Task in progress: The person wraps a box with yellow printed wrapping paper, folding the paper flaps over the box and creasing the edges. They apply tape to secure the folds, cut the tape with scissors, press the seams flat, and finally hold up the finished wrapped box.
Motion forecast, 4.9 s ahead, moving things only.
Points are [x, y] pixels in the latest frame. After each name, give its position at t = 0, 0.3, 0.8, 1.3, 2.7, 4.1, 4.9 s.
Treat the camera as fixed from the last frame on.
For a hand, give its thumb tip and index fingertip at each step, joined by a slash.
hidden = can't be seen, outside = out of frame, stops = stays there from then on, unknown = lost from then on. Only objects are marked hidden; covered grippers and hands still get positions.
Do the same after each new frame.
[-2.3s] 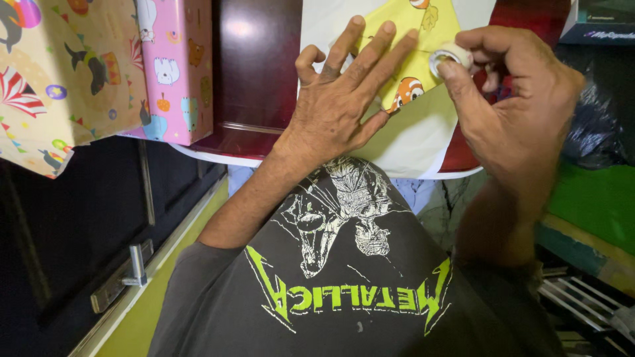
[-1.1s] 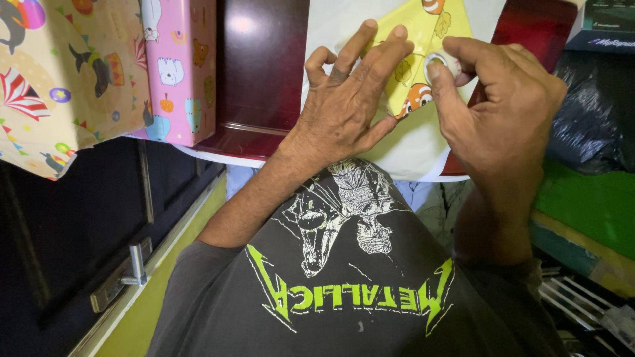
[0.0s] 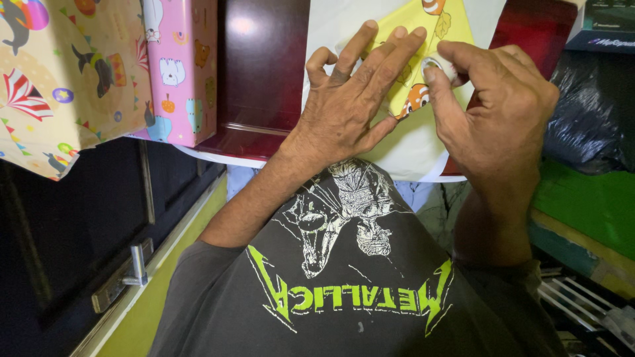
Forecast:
small roll of clear tape: [439, 68] [443, 67] [440, 67] [439, 68] [442, 72] [440, 87] [405, 58]
left hand: [395, 124]/[410, 46] [395, 123]/[410, 47] [394, 124]/[415, 47] [398, 124]/[414, 51] [400, 123]/[415, 56] [399, 107]/[420, 44] [390, 45]/[383, 32]
right hand: [437, 70]/[444, 52] [440, 65]/[448, 49] [438, 68]/[448, 51] [437, 72]/[447, 53] [442, 75]/[446, 57] [432, 96]/[435, 71] [498, 90]/[506, 76]

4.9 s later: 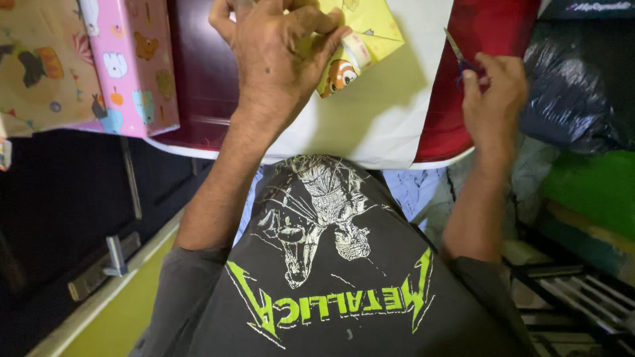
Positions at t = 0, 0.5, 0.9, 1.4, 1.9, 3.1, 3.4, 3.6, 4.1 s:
box wrapped in yellow printed paper: [352, 35] [354, 20] [353, 13] [339, 24] [339, 31] [333, 33] [334, 35] [332, 33] [335, 25]
small roll of clear tape: [355, 50] [355, 37] [353, 34] [357, 56] [357, 68] [358, 78] [357, 78] [357, 78] [352, 110]
blue-handled scissors: [462, 61] [471, 63] [495, 47] [456, 20] [423, 34] [389, 44] [388, 46] [391, 41] [464, 22]
left hand: [338, 36]/[328, 23] [339, 24]/[330, 13] [333, 25]/[324, 9] [345, 68]/[329, 33] [379, 89]/[343, 51] [378, 99]/[344, 58] [380, 99]/[344, 58] [380, 102]/[344, 60] [370, 125]/[343, 90]
right hand: [471, 75]/[478, 60] [476, 82]/[480, 61] [489, 68]/[496, 50] [483, 51]/[492, 12] [460, 50]/[460, 10] [415, 48]/[401, 13] [413, 45]/[403, 17] [422, 48]/[407, 11] [474, 33]/[474, 12]

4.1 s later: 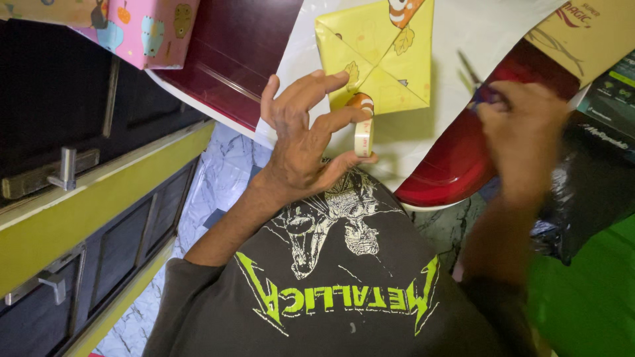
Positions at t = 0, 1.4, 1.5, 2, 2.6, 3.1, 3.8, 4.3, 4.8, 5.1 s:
small roll of clear tape: [364, 137] [373, 153] [375, 151] [379, 158] [381, 151] [398, 135] [255, 130] [212, 116] stops
blue-handled scissors: [478, 87] [463, 85] stops
left hand: [376, 157]/[364, 116] [367, 141]/[382, 142] [362, 141]/[382, 143] [375, 160]/[390, 152] [375, 153]/[395, 142] [355, 141]/[344, 119] [264, 126]/[262, 128] [219, 108]/[221, 111] stops
right hand: [485, 102]/[491, 83] [374, 170]/[381, 122] [374, 165]/[381, 124] [401, 144]/[399, 133] [402, 134]/[406, 131] [421, 118]/[424, 119] [265, 110]/[270, 109] [224, 99]/[230, 95] [228, 103]/[229, 94] [228, 102]/[227, 86]

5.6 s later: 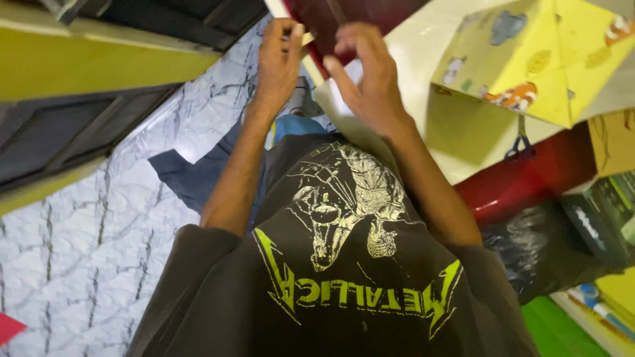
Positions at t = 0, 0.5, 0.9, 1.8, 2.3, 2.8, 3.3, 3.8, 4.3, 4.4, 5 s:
box wrapped in yellow printed paper: [536, 60] [536, 60] [528, 90] [493, 85] [491, 93] [482, 106] [480, 130] [516, 107] [506, 96] [484, 92] [461, 86]
small roll of clear tape: [306, 39] [317, 45] [329, 53] stops
left hand: [299, 30]/[297, 29] [383, 30]/outside [523, 57]/[500, 21] [445, 95]/[453, 41] [439, 95]/[460, 44] [441, 117]/[464, 63] [458, 160]/[474, 73] [466, 140]/[491, 65] [458, 76]/[461, 17] [459, 45]/[461, 29] [458, 106]/[457, 16]
right hand: [330, 59]/[341, 47] [491, 152]/[544, 138] [486, 129]/[569, 94] [467, 120]/[513, 104] [489, 119]/[504, 111] [526, 134]/[504, 144] [612, 128]/[530, 146] [609, 129]/[613, 115] [537, 143]/[541, 142] [501, 146]/[506, 146] [470, 153]/[500, 155]

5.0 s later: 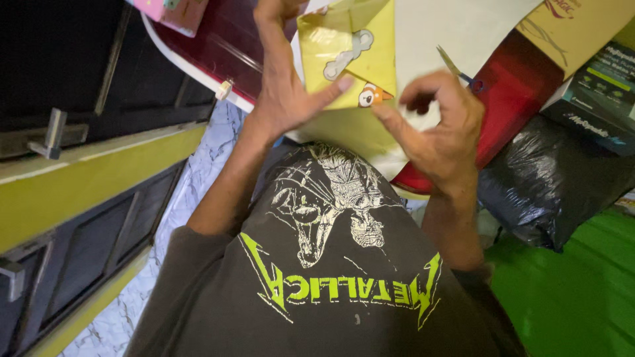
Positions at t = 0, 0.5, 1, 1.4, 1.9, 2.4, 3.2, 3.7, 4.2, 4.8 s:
left hand: [347, 75]/[294, 7] [336, 74]/[297, 33] [345, 81]/[280, 25] [350, 70]/[287, 23] [349, 69]/[287, 26] [346, 69]/[289, 32] [344, 63]/[293, 37] [325, 96]/[275, 54] [320, 89]/[299, 54] [324, 95]/[326, 60]
right hand: [373, 110]/[398, 99] [380, 62]/[393, 47] [403, 55]/[410, 49] [361, 78]/[399, 40] [362, 74]/[376, 48] [354, 86]/[359, 64] [344, 106]/[353, 64] [343, 104]/[353, 61] [342, 107]/[353, 67] [343, 106]/[352, 72]

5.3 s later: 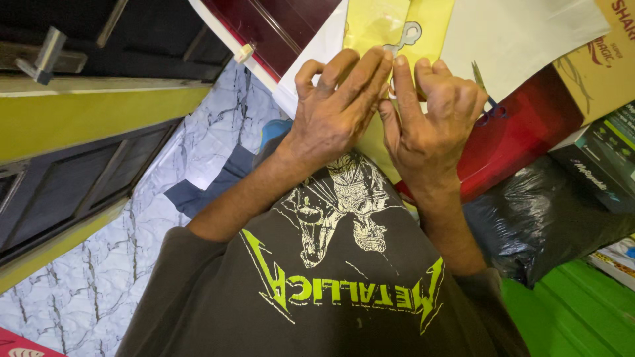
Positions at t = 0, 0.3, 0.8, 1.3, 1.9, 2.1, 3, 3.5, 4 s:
box wrapped in yellow printed paper: [397, 42] [397, 43] [400, 41] [398, 42] [379, 38] [369, 34] [375, 38] [394, 33] [397, 34]
left hand: [378, 101]/[384, 60] [381, 104]/[386, 62] [375, 53]/outside [388, 36]/outside [381, 25]/outside [373, 23]/outside [384, 36]/outside [395, 38]/[371, 16] [368, 68]/[374, 31]
right hand: [385, 102]/[401, 63] [386, 98]/[397, 57] [381, 102]/[404, 59] [379, 106]/[398, 63] [346, 94]/[375, 55] [335, 88]/[374, 50] [334, 90]/[399, 35] [348, 100]/[411, 33] [356, 103]/[414, 27]

